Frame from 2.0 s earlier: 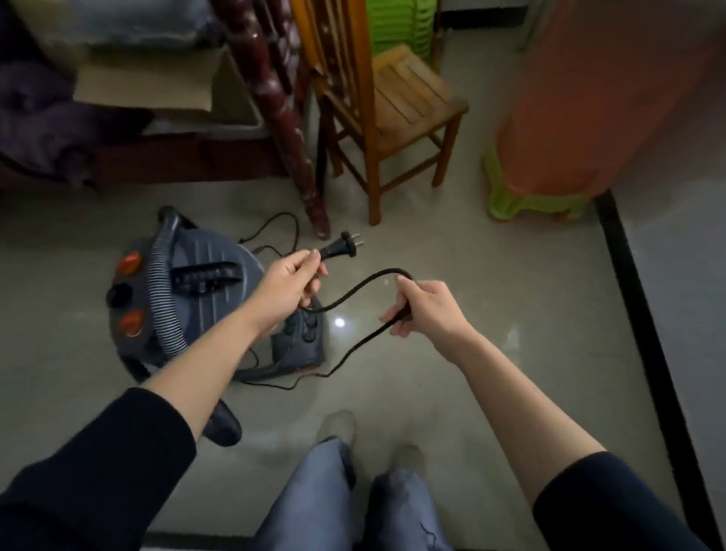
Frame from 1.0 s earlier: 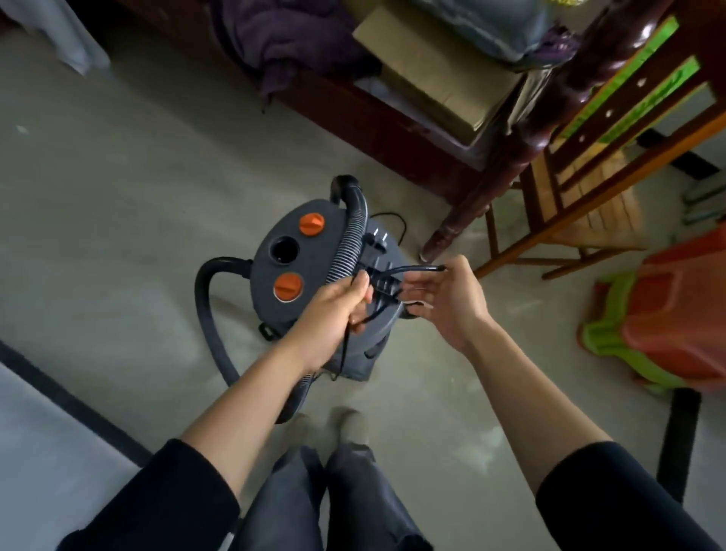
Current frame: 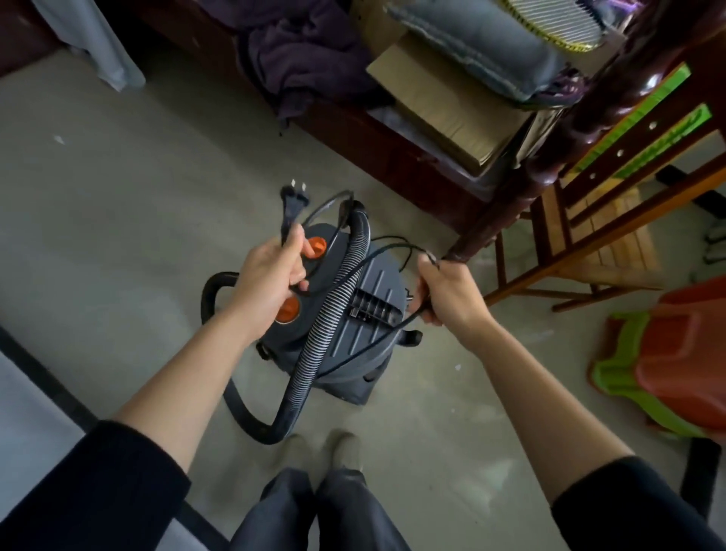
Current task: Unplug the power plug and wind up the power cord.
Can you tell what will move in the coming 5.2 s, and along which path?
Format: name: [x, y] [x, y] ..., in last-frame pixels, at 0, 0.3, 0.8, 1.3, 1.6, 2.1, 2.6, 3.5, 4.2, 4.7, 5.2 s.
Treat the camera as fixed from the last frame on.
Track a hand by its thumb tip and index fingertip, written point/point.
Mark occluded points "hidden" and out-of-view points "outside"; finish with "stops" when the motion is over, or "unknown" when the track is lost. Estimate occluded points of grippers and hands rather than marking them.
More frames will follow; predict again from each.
black power cord with plug: [352, 270] [392, 266] [344, 261] [348, 266] [373, 294] [334, 299] [302, 291] [190, 208] [88, 107] [41, 22] outside
gray canister vacuum with orange knobs and hose: [337, 312] [337, 312] [337, 312] [337, 312] [337, 312] [337, 312] [327, 303] [242, 235] [150, 152] [108, 79] [59, 24]
left hand: [302, 227]/[309, 257] [376, 325]/[388, 302] [362, 235]/[348, 278] [360, 263]/[369, 291] [375, 314]/[385, 330] [340, 308]/[331, 295] [319, 295]/[307, 271] [205, 214]/[207, 208] [106, 117]/[106, 100] [61, 37]/[56, 16] outside
right hand: [422, 254]/[420, 290] [431, 155]/[431, 169] [350, 369]/[341, 350] [412, 301]/[410, 338] [426, 218]/[425, 242] [385, 288]/[387, 287] [346, 295]/[358, 304] [244, 214]/[244, 222] [144, 120]/[144, 129] [94, 44]/[95, 53] outside

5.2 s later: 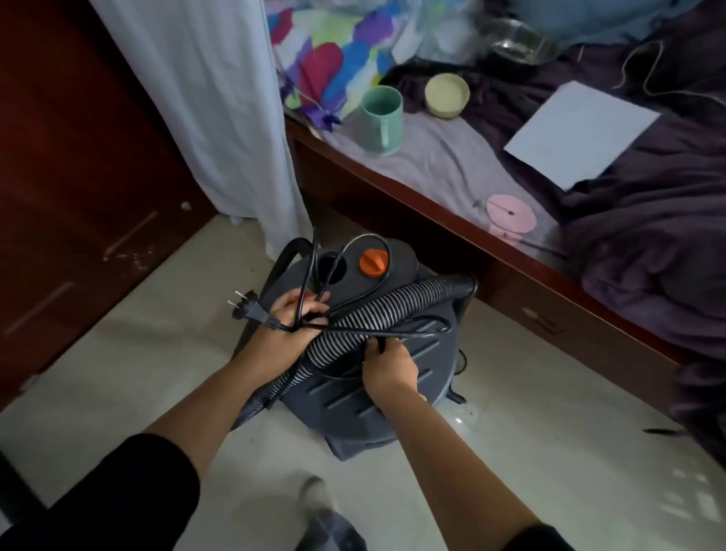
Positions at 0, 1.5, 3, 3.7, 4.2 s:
black power cord with plug: [312, 318] [117, 166] [33, 195] [51, 261] outside
gray canister vacuum with orange knobs and hose: [354, 341] [188, 207] [113, 233] [125, 270] [48, 313]
left hand: [323, 323]/[337, 319] [131, 166]/[132, 155] [44, 202]/[38, 187] [47, 263]/[42, 261] outside
right hand: [372, 336]/[370, 350] [167, 178]/[174, 188] [47, 203]/[70, 220] [62, 250]/[84, 268] outside/[27, 310]

